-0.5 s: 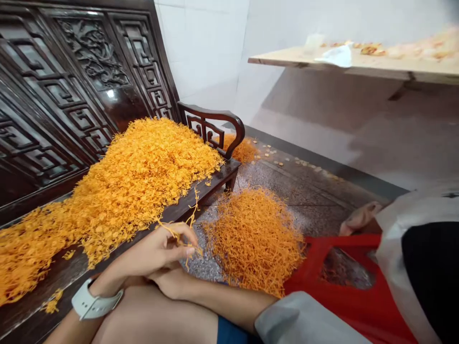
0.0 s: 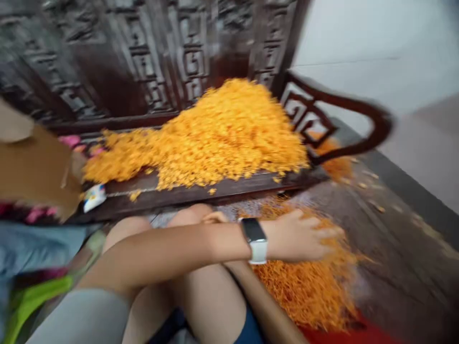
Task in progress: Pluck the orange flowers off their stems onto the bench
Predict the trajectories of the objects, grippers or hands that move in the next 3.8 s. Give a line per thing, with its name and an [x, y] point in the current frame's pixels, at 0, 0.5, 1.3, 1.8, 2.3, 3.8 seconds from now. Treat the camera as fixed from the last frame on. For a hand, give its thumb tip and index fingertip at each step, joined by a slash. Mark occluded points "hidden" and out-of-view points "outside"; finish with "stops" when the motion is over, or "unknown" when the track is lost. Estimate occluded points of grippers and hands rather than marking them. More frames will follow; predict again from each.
orange flower sprig: hidden hidden hidden [201, 97] [198, 122] [164, 105]
left hand: [310, 254]/[329, 259] [173, 169]/[174, 163] [145, 173]/[144, 164] [138, 167]/[139, 163] [200, 113]/[198, 125] [171, 113]/[169, 114]

